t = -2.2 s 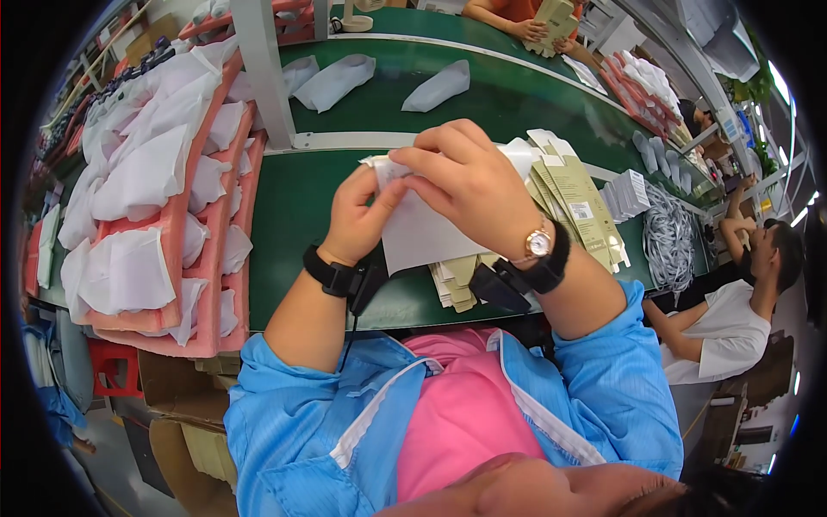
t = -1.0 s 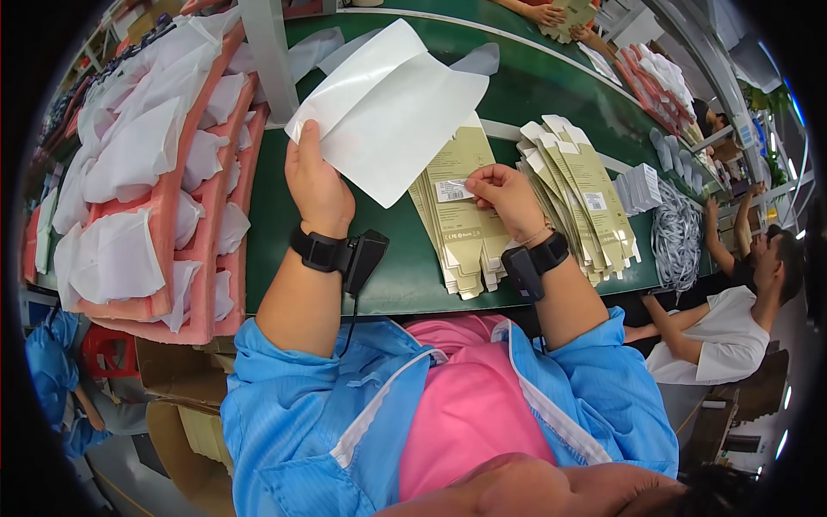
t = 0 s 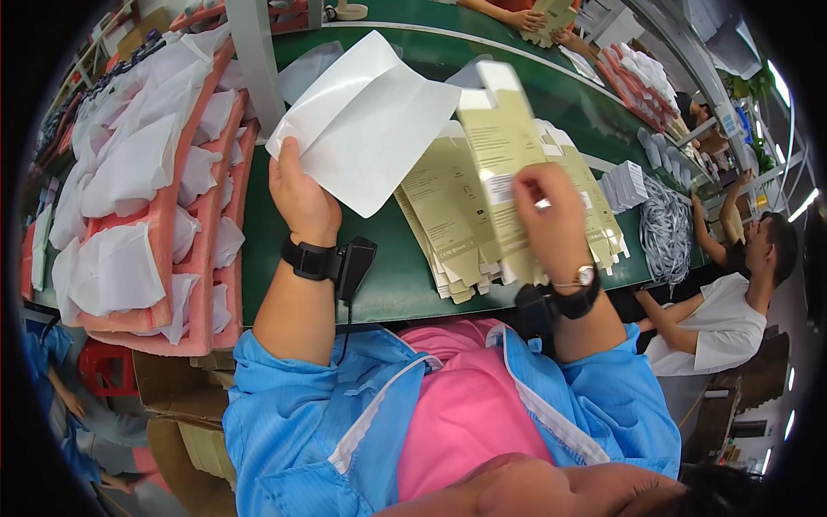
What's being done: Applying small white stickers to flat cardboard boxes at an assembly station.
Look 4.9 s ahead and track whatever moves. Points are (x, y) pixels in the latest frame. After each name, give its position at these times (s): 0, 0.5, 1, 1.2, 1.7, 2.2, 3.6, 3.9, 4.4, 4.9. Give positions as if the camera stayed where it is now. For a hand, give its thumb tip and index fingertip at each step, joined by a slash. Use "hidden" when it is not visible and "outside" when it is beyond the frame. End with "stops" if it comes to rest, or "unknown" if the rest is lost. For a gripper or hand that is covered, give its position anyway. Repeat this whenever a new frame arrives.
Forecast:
blank glossy white backing sheet: (370, 126) (366, 127) (359, 135) (354, 142) (331, 155) (350, 159) (474, 89) (576, 76) (565, 94) (565, 94)
small white barcode sticker: (501, 189) (578, 205) stops
flat olive cardboard box: (507, 165) (573, 190) (581, 191) stops
right hand: (517, 186)/(522, 178) (575, 214)/(580, 198) (570, 226)/(570, 198) (565, 232)/(567, 201) (560, 236)/(569, 200) (562, 235)/(571, 200) (537, 108)/(536, 106) (593, 94)/(599, 88) (562, 158)/(555, 140) (616, 225)/(620, 209)

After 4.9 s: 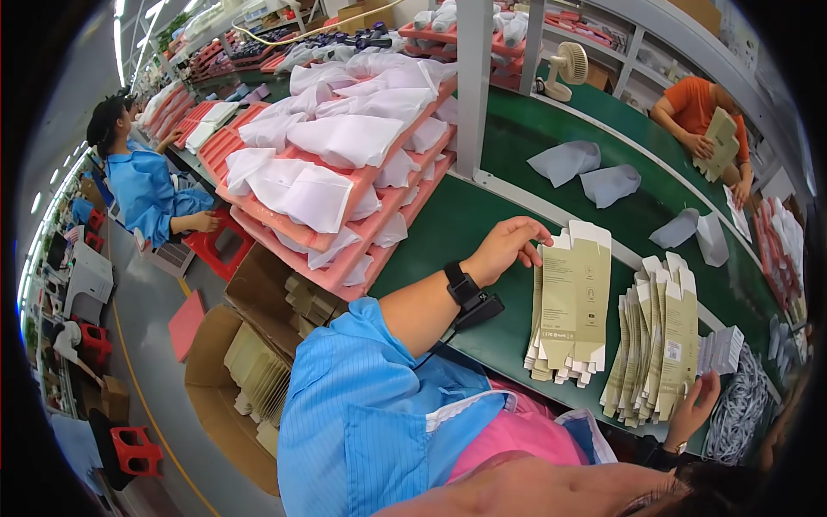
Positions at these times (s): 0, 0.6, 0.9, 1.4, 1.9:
left hand: (537, 225)/(548, 237) (528, 226)/(536, 238) (529, 235)/(535, 247) stops
right hand: (696, 384)/(707, 371) (679, 422)/(684, 416) (666, 414)/(676, 405) stops

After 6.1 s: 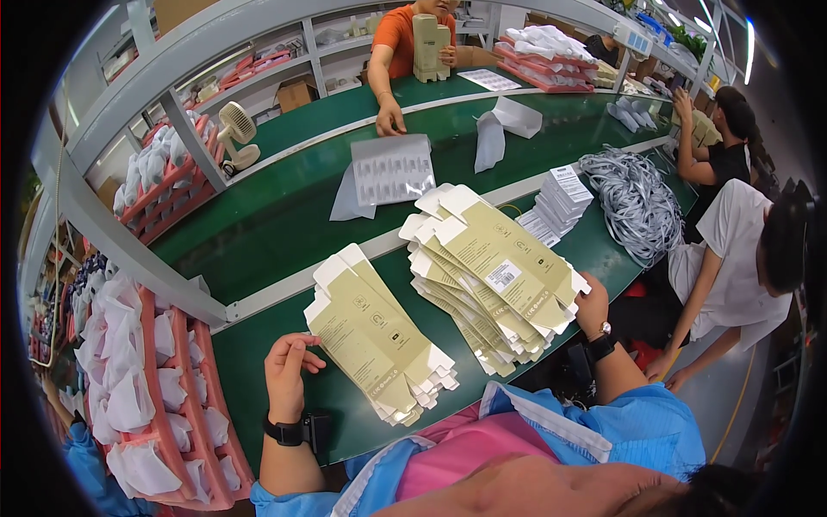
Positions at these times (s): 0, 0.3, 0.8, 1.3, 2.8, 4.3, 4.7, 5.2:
sheet of barcode stickers: (392, 171) (392, 171) (392, 171) (411, 162) (318, 379) (321, 353) (257, 307) (268, 312)
right hand: (574, 291)/(575, 277) (590, 273)/(588, 264) (459, 164)/(452, 145) (443, 162)/(444, 131) (381, 362)/(332, 309) (393, 319)/(386, 313) (378, 332)/(378, 323) (367, 331)/(368, 325)

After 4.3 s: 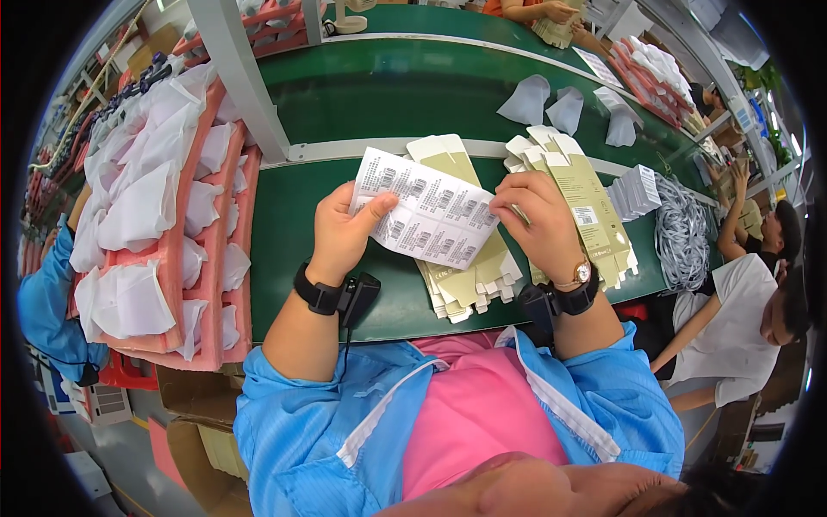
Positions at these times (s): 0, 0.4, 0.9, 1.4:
sheet of barcode stickers: (425, 209) (351, 145) (364, 154) (369, 155)
small white barcode sticker: (482, 213) (458, 217) (436, 226) (433, 230)
left hand: (391, 197)/(390, 187) (312, 162)/(310, 151) (323, 164)/(321, 155) (328, 165)/(326, 155)
right hand: (501, 208)/(503, 199) (476, 215)/(479, 208) (447, 215)/(448, 211) (445, 221)/(445, 219)

